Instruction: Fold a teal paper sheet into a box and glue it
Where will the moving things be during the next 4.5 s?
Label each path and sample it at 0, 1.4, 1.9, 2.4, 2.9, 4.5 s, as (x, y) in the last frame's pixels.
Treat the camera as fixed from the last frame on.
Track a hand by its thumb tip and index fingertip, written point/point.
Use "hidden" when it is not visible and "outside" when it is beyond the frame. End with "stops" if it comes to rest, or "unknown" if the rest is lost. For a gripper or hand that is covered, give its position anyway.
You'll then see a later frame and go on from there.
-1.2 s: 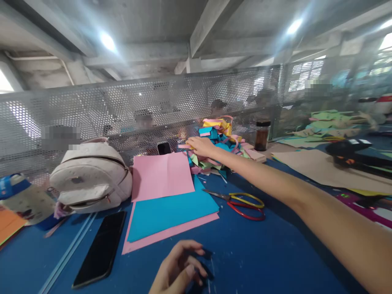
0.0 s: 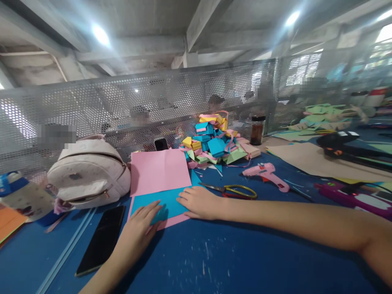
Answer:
teal paper sheet: (164, 205) (164, 204) (164, 205) (164, 205) (164, 205) (173, 200)
left hand: (160, 220)/(165, 207) (155, 218)/(159, 211) stops
right hand: (185, 216)/(180, 203) (185, 212)/(183, 206) (189, 211)/(184, 204) (190, 211)/(184, 204) (191, 211)/(183, 204) (185, 209)/(185, 201)

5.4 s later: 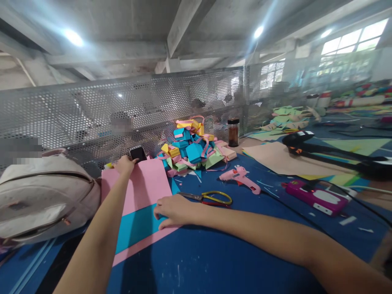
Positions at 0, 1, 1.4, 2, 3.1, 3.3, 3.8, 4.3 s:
teal paper sheet: (142, 223) (142, 223) (141, 224) (136, 228) (140, 219) (141, 225) (144, 234) (143, 232)
pink paper sheet: (138, 185) (138, 185) (138, 185) (138, 185) (138, 185) (138, 185) (140, 193) (142, 195)
left hand: (135, 157)/(131, 156) (135, 155)/(132, 154) (136, 156)/(132, 154) (144, 156)/(140, 153) (133, 229)/(138, 229) (132, 237)/(136, 239) (137, 238)/(136, 243) (125, 228)/(124, 233)
right hand: (157, 229)/(159, 218) (158, 227)/(159, 218) (158, 228)/(159, 218) (162, 229)/(160, 220) (160, 212)/(157, 216) (161, 220)/(156, 223) (160, 231)/(163, 226) (165, 214)/(162, 212)

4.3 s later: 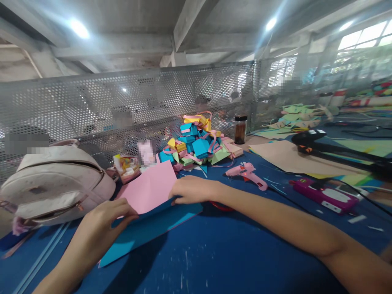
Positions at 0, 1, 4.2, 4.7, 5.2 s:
teal paper sheet: (153, 219) (151, 219) hidden hidden (208, 267)
left hand: (137, 214)/(136, 219) (124, 217)/(135, 214) unknown

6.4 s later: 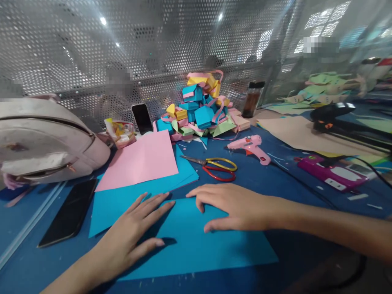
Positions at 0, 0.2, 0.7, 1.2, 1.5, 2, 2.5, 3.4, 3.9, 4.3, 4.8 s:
teal paper sheet: (193, 237) (192, 234) (169, 195) (175, 206) (175, 205) (173, 204) (174, 206) (174, 210) stops
left hand: (162, 235)/(175, 203) (156, 221)/(166, 197) (135, 201)/(138, 182) (146, 201)/(150, 182) (149, 208)/(158, 186) (143, 211)/(159, 197) (144, 214)/(160, 202) (141, 216)/(160, 204) stops
right hand: (207, 232)/(204, 213) (209, 222)/(199, 200) (204, 184)/(201, 174) (195, 187)/(191, 176) (194, 193)/(183, 176) (197, 191)/(184, 179) (199, 197)/(184, 184) (198, 207)/(184, 186) (198, 210)/(184, 190) stops

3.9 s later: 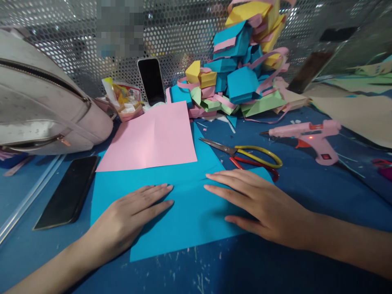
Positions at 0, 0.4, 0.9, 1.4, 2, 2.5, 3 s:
left hand: (147, 212)/(173, 202) (146, 212)/(172, 202) (147, 214)/(172, 204) (153, 217)/(179, 208) (154, 229)/(180, 218) (155, 246)/(185, 233) (154, 246)/(185, 233)
right hand: (226, 218)/(206, 188) (225, 216)/(206, 188) (225, 216)/(206, 188) (225, 223)/(201, 206) (236, 273)/(200, 240) stops

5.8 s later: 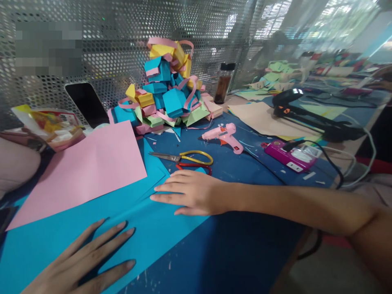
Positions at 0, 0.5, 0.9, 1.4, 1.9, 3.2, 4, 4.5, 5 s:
teal paper sheet: (150, 229) (149, 228) (145, 235) (142, 234) (136, 235) outside (155, 286) (157, 285) (158, 281)
right hand: (174, 213)/(154, 198) (175, 214)/(155, 198) (173, 213)/(154, 213) (173, 216)/(155, 217) (172, 237)/(156, 225) (207, 243)/(196, 202) (126, 220)/(124, 202) (136, 224)/(128, 198) (134, 228)/(126, 198)

